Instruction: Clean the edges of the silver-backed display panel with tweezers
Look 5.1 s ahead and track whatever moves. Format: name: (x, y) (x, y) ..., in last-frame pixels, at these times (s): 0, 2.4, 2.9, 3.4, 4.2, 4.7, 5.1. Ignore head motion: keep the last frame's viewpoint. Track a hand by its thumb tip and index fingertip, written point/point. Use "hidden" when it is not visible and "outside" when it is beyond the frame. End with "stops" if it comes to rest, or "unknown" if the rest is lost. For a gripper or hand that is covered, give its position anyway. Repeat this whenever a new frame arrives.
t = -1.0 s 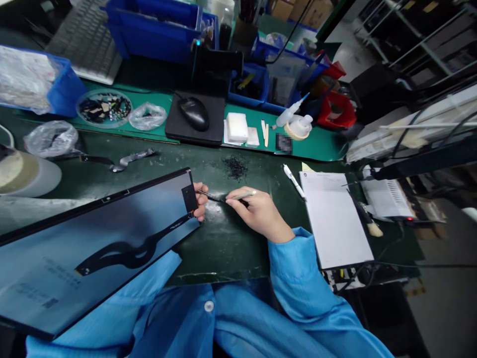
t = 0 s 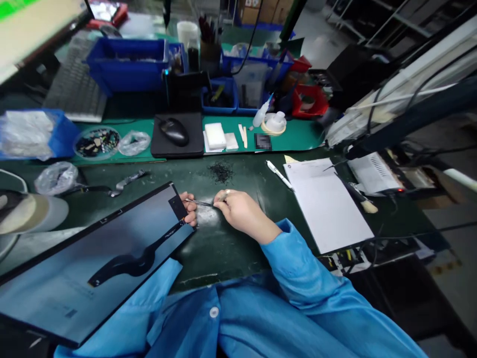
silver-backed display panel: (101, 264) (122, 259) (145, 264) (133, 262) (167, 256) (174, 252) (173, 255)
metal tweezers: (204, 204) (198, 186) (220, 182) (208, 197) (232, 197) stops
long pale wooden stick: (226, 193) (256, 170) (263, 176) stops
left hand: (188, 195)/(191, 198) (176, 185)/(181, 188) (183, 183)/(198, 186) (138, 182)/(145, 189) (152, 188)/(167, 202) (161, 192)/(181, 207) (164, 190)/(185, 208)
right hand: (216, 202)/(215, 209) (256, 168)/(255, 165) (226, 175)/(219, 179) (207, 207)/(203, 201) (195, 220)/(195, 224) (203, 209)/(207, 219) (206, 217)/(205, 219)

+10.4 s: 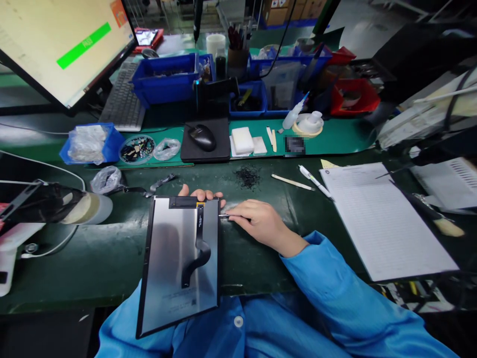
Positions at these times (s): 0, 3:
metal tweezers: (226, 216) (237, 220)
right hand: (231, 216)/(224, 216) (226, 230)/(231, 238)

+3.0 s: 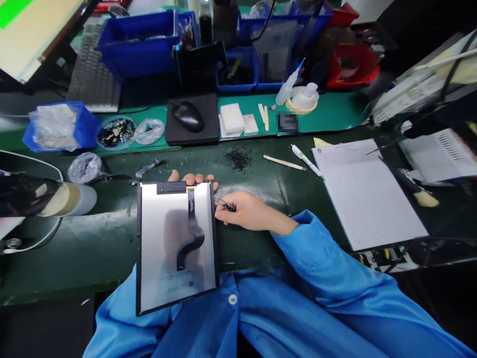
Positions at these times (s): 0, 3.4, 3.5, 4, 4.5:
metal tweezers: (227, 206) (227, 224) (228, 227) (228, 208) (223, 214)
right hand: (217, 216)/(222, 223) (222, 237)/(221, 240) (222, 239)/(222, 244) (218, 216)/(221, 223) (212, 225)/(218, 230)

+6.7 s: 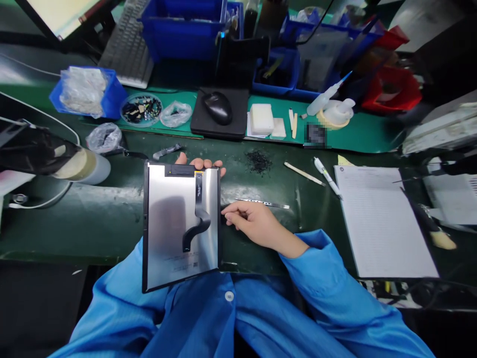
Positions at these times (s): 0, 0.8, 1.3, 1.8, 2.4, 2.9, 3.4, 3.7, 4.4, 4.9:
silver-backed display panel: (182, 225) (182, 227) (182, 228) (198, 200) (190, 199) stops
right hand: (225, 216)/(221, 218) (230, 247)/(224, 256) (213, 239)/(224, 232) (229, 211)/(240, 219) (240, 200)/(227, 194) (243, 203)/(228, 204) (242, 209)/(229, 215) (243, 203)/(233, 207) (233, 205)/(229, 190) (239, 201)/(225, 192)

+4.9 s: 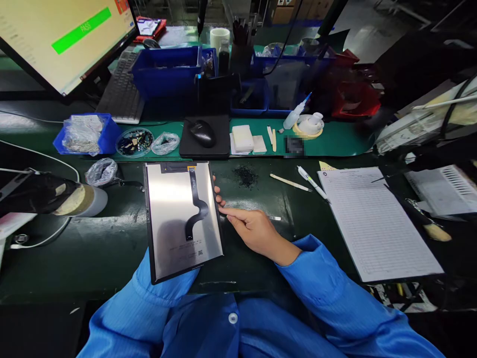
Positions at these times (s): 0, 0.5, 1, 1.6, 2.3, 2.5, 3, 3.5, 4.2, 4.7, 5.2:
left hand: (198, 185)/(212, 180) (197, 184)/(211, 179) (192, 181)/(203, 177) (185, 181)/(202, 176) (198, 190)/(207, 177) (201, 191)/(209, 180) (206, 185)/(215, 174) stops
right hand: (230, 217)/(216, 210) (231, 220)/(218, 220) (234, 211)/(224, 209) (247, 167)/(242, 160) (216, 209)/(214, 214) (216, 213)/(220, 223) (223, 213)/(227, 222) (223, 216)/(229, 222) (222, 217)/(227, 222) (223, 218)/(227, 222) (223, 221)/(226, 221)

